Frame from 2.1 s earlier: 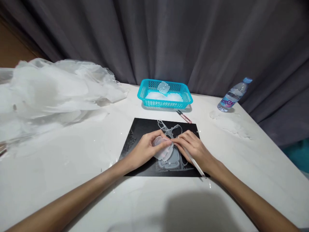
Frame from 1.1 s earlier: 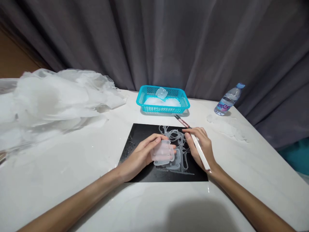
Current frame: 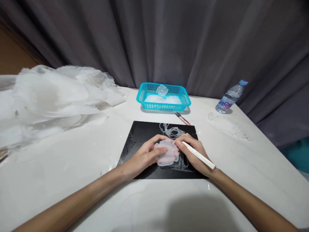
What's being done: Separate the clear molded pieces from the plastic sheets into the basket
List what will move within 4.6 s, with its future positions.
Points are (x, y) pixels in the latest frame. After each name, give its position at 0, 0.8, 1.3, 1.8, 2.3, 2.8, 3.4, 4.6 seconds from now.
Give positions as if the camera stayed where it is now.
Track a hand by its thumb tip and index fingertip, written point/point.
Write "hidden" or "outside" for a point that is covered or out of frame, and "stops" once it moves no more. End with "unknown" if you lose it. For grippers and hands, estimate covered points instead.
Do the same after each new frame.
white craft knife: (197, 155) (199, 158) (192, 144) (187, 112) (193, 156) (191, 158) (188, 161) (196, 175)
clear molded plastic piece: (167, 153) (167, 153) (168, 141) (171, 97) (172, 100) (172, 100) (172, 100) hidden
clear molded plastic piece: (176, 164) (176, 164) (176, 164) (176, 164) (166, 145) (168, 143) stops
left hand: (170, 148)/(171, 142) (166, 141)/(170, 141) (167, 162)/(167, 137) (166, 158)/(169, 141) (165, 152)/(165, 140) (168, 169)/(169, 156) (166, 164)/(170, 156) (163, 158)/(163, 160)
right hand: (178, 142)/(175, 148) (177, 146)/(176, 149) (174, 132)/(174, 136) (177, 97)/(175, 103) (176, 153)/(173, 154) (175, 157)/(172, 156) (173, 157)/(169, 156) (172, 155)/(167, 151)

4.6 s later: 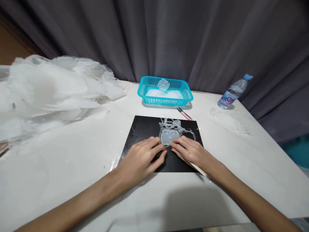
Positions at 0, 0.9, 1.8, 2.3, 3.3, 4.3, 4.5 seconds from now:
white craft knife: (197, 168) (212, 139) (202, 153) (194, 163) (203, 176) (221, 127) (246, 119)
clear molded plastic piece: (169, 137) (186, 127) (162, 145) (161, 145) (151, 136) (160, 147) (159, 146)
stringy clear plastic trim scrap: (174, 127) (179, 134) (173, 138) (170, 134) (172, 139) (191, 124) (227, 122)
left hand: (165, 153)/(165, 154) (163, 150)/(159, 155) (172, 144)/(165, 149) (171, 143)/(167, 146) (154, 125)/(152, 131) (164, 139)/(160, 138) (162, 136)/(160, 138)
right hand: (174, 149)/(169, 146) (197, 124)/(192, 124) (181, 142)/(180, 141) (176, 151)/(173, 151) (183, 150)/(182, 158) (208, 116)/(207, 117) (235, 111)/(238, 115)

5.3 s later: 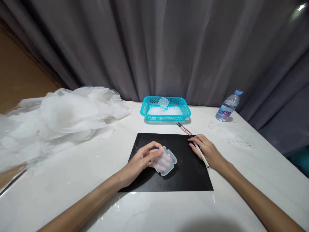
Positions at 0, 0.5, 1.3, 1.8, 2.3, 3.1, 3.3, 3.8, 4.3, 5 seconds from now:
white craft knife: (201, 154) (199, 152) (217, 187) (226, 191) (228, 175) (218, 166) (210, 167) (208, 162) (205, 171) (207, 174)
clear molded plastic piece: (164, 161) (159, 108) (183, 160) (184, 162) (193, 179) (186, 165) (184, 159) (167, 134) (157, 111) hidden
left hand: (164, 149)/(163, 154) (162, 107)/(158, 104) (177, 160)/(182, 159) (180, 161)/(182, 161) (183, 165)/(183, 168) (178, 157)/(177, 154) (177, 154)/(174, 151) (163, 128)/(161, 127) (129, 109)/(127, 108) (84, 110)/(85, 114)
right hand: (192, 145)/(188, 141) (191, 143)/(187, 139) (194, 162)/(190, 156) (196, 163)/(194, 158) (195, 162)/(193, 163) (203, 142)/(194, 142) (197, 146)/(189, 144) (193, 144)/(188, 145) (188, 151)/(185, 155) (190, 154)/(189, 159)

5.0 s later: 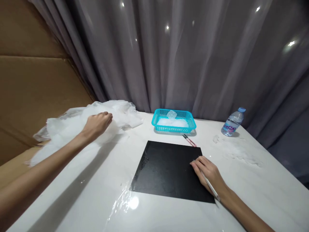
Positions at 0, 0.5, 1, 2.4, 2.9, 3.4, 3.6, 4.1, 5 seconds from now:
white craft knife: (210, 185) (205, 168) (201, 161) (199, 164) (199, 168) (199, 172) (195, 168) (191, 163) (191, 163)
large translucent sheet of molded pieces: hidden hidden (100, 119) (102, 91) (104, 91) (107, 91) (129, 138) (164, 164) (162, 163)
left hand: (111, 118)/(111, 120) (111, 118)/(111, 115) (110, 124)/(106, 118) (80, 57)/(75, 59) unknown
right hand: (194, 164)/(193, 168) (194, 158)/(190, 163) (194, 155)/(192, 162) (192, 157)/(190, 164) (191, 160)/(189, 165) (191, 164)/(188, 164) (190, 165)/(188, 157) (202, 160)/(193, 150) (167, 173)/(170, 152)

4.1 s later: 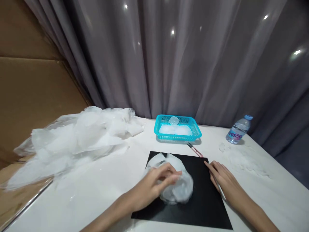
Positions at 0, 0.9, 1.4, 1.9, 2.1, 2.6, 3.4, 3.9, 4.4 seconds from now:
large translucent sheet of molded pieces: (176, 184) (172, 181) (180, 167) (175, 177) (173, 187) (187, 170) (193, 171) (194, 170) (187, 175)
torn translucent sheet of molded pieces: hidden (150, 194) (138, 190) (154, 190) (153, 192) (136, 176) (147, 169) (143, 169) (139, 168)
left hand: (179, 179)/(179, 183) (165, 162)/(168, 162) (159, 176)/(155, 177) (169, 169)/(169, 177) (168, 168)/(168, 177) (146, 148)/(143, 156) (144, 164)/(137, 161) unknown
right hand: (214, 173)/(203, 161) (179, 192)/(181, 167) (189, 142)/(190, 150) (178, 160)/(171, 151) (169, 175)/(163, 169) (192, 150)/(189, 154) (206, 164)/(203, 164) (215, 161)/(205, 162) (185, 165)/(181, 154)

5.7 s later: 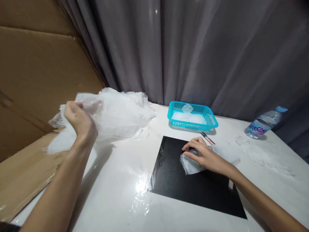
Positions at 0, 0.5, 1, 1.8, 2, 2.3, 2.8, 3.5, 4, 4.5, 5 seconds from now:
white craft knife: (231, 183) (231, 183) (231, 183) (231, 183) (231, 183) (231, 183) (231, 183) (231, 183) (232, 168) (260, 162) (233, 163)
large translucent sheet of molded pieces: (203, 161) (206, 159) (193, 150) (193, 166) (209, 178) (194, 180) (191, 177) (191, 176) (192, 176) (190, 175) (189, 176)
right hand: (185, 153)/(184, 153) (223, 152)/(220, 143) (218, 143)/(209, 143) (210, 148)/(198, 133) (240, 133)/(232, 121) (208, 148)/(204, 142) (201, 143)/(201, 146) (214, 184)/(213, 179) (234, 165)/(234, 165) (230, 148)/(224, 153) (208, 158)/(211, 159)

